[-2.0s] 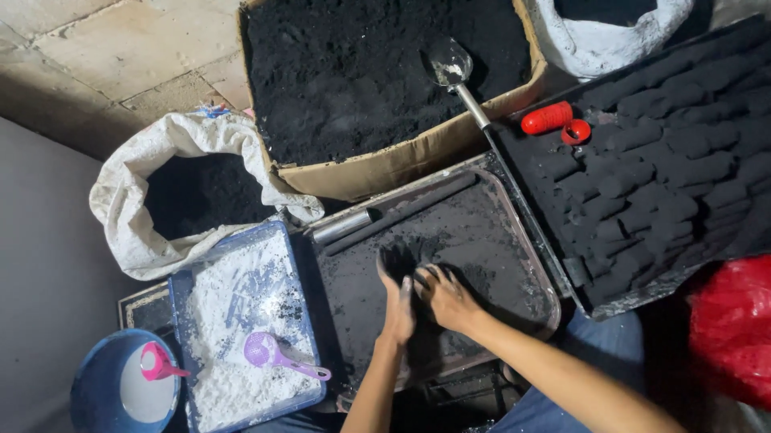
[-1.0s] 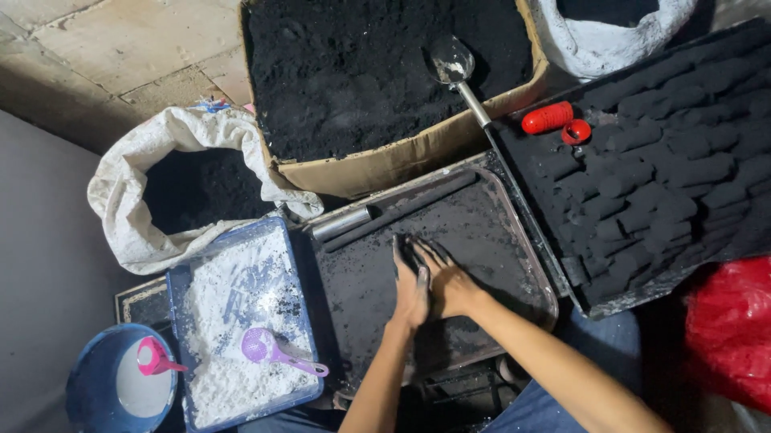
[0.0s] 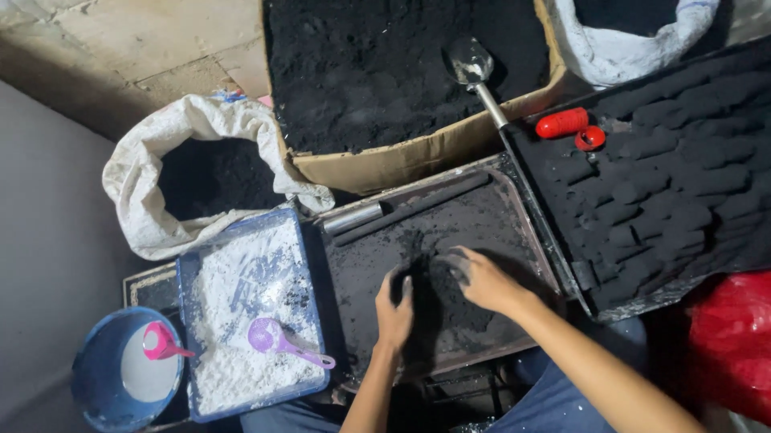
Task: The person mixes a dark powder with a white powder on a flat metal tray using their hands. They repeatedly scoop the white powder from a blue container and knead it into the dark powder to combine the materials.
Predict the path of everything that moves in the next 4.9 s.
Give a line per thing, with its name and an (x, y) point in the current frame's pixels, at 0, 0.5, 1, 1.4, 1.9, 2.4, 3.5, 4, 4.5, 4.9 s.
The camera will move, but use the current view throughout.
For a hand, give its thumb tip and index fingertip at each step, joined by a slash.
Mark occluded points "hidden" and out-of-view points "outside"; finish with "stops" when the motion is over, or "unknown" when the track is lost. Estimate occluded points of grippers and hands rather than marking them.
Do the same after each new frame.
dark powder mixture: (431, 286) (435, 282) (424, 299) (433, 282) (433, 282) (433, 282) (433, 282) (433, 282) (442, 270) (444, 276)
handful of white powder: hidden hidden hidden hidden hidden (219, 372) (428, 276) (444, 268) (440, 259) hidden
left hand: (407, 277)/(405, 265) (413, 303)/(413, 280) (407, 342)/(401, 309) (322, 361)/(316, 346) outside/(155, 428) outside (367, 334)/(365, 321) (402, 289)/(373, 268) (435, 263)/(420, 237) (428, 269)/(435, 255)
right hand: (458, 283)/(452, 259) (445, 271)/(449, 260) (430, 290)/(443, 279) (350, 335)/(356, 311) (212, 401)/(200, 383) (209, 379)/(211, 363) (431, 272)/(437, 248) (438, 307)/(464, 241) (438, 296)/(433, 269) (444, 277)/(443, 261)

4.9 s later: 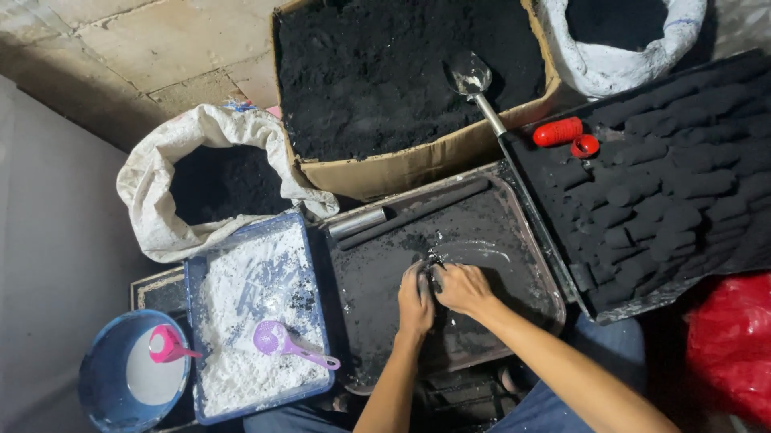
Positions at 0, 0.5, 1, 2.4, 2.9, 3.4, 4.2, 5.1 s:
dark powder mixture: (436, 284) (442, 292) (445, 298) (438, 294) (428, 285) (426, 286) (432, 286) (433, 284)
left hand: (419, 276)/(426, 263) (426, 286)/(428, 267) (440, 297)/(440, 277) (428, 302)/(416, 267) (421, 293)/(415, 266) (409, 295)/(405, 272) (413, 291)/(409, 275) (411, 287)/(409, 271)
right hand: (436, 285)/(435, 269) (454, 283)/(449, 267) (465, 317)/(457, 285) (440, 325)/(445, 270) (434, 296)/(425, 280) (442, 293)/(434, 277) (443, 295)/(443, 282) (445, 334)/(451, 271)

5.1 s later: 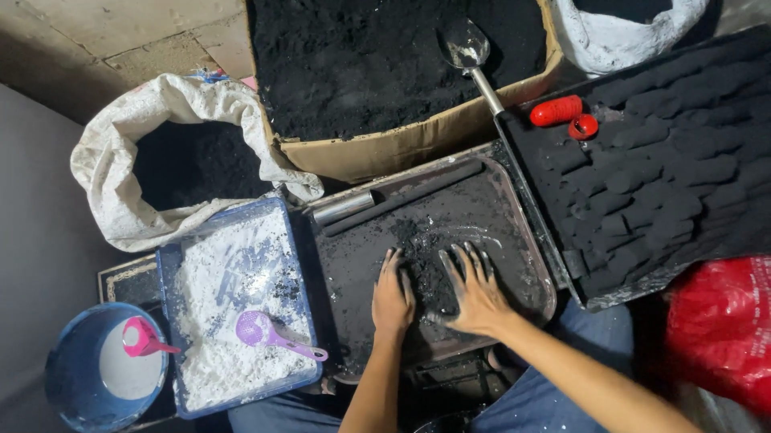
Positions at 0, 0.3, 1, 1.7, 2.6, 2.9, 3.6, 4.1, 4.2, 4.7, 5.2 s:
left hand: (402, 276)/(399, 259) (420, 280)/(411, 248) (411, 275)/(410, 256) (408, 273)/(409, 258) (411, 274)/(407, 253) (411, 272)/(407, 255) (412, 275)/(406, 267) (414, 274)/(408, 266) (407, 274)/(401, 258) (406, 273)/(391, 245) (404, 272)/(401, 250)
right hand: (437, 323)/(444, 258) (428, 294)/(420, 268) (445, 267)/(437, 252) (445, 273)/(444, 258) (430, 253)/(434, 244) (449, 270)/(449, 260) (458, 314)/(447, 300) (449, 285)/(450, 274) (446, 308)/(457, 261) (423, 302)/(396, 246) (422, 279)/(421, 261)

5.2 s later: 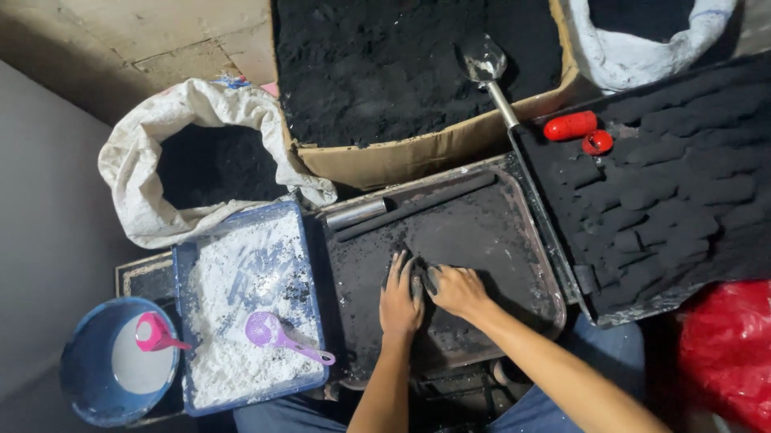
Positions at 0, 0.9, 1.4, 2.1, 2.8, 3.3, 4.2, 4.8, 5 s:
dark powder mixture: (420, 281) (440, 287) (433, 287) (427, 276) (439, 283) (441, 281) (441, 282) (442, 268) (441, 264)
right hand: (432, 288)/(431, 270) (460, 287)/(461, 279) (432, 347)/(445, 272) (431, 279)/(429, 260) (452, 279)/(452, 264) (453, 337)/(444, 304) (451, 344)/(438, 283) (465, 336)/(449, 276) (458, 283)/(463, 235)

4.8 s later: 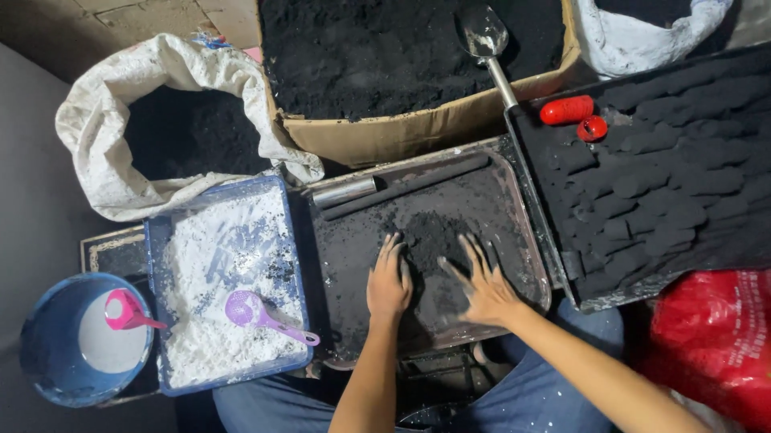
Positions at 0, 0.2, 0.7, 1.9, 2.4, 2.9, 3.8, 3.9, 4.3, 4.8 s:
dark powder mixture: (430, 250) (430, 246) (431, 247) (424, 263) (426, 272) (421, 279) (424, 275) (427, 270) (442, 274) (444, 279)
left hand: (402, 263)/(404, 245) (401, 264)/(403, 246) (400, 264)/(403, 244) (408, 262)/(399, 238) (401, 275)/(409, 239) (405, 294)/(392, 263) (428, 311)/(368, 271) (433, 301)/(376, 257) (440, 263)/(411, 219) (413, 286)/(422, 247)
right hand: (451, 318)/(437, 259) (446, 266)/(453, 217) (448, 273)/(452, 222) (436, 263)/(436, 241) (441, 278)/(441, 257) (442, 318)/(432, 290) (452, 289)/(454, 266) (458, 286)/(454, 271) (460, 282)/(465, 275) (466, 271)/(472, 267)

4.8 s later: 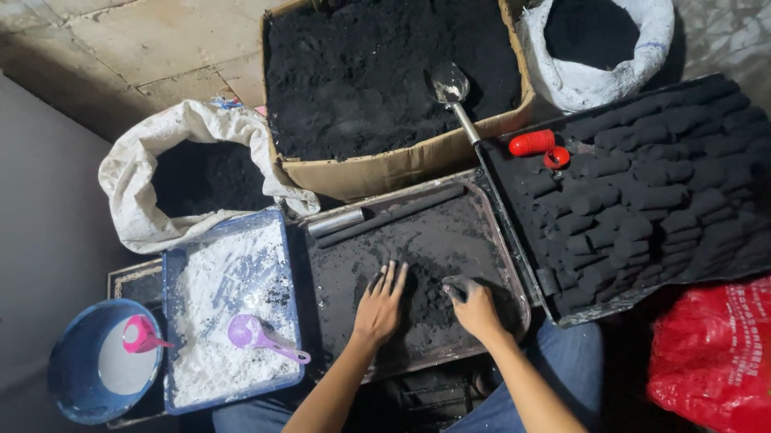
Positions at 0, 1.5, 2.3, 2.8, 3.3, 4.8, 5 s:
dark powder mixture: (426, 296) (423, 290) (403, 283) (410, 293) (412, 288) (411, 288) (396, 287)
left hand: (398, 304)/(405, 267) (400, 264)/(407, 249) (392, 270)/(402, 261) (368, 278)/(381, 265) (373, 284)/(368, 262) (373, 254)/(362, 244) (377, 274)/(373, 261)
right hand: (444, 287)/(451, 283) (413, 329)/(440, 264) (406, 297)/(413, 286) (437, 280)/(427, 263) (439, 286)/(436, 258) (413, 313)/(434, 261) (398, 322)/(401, 259)

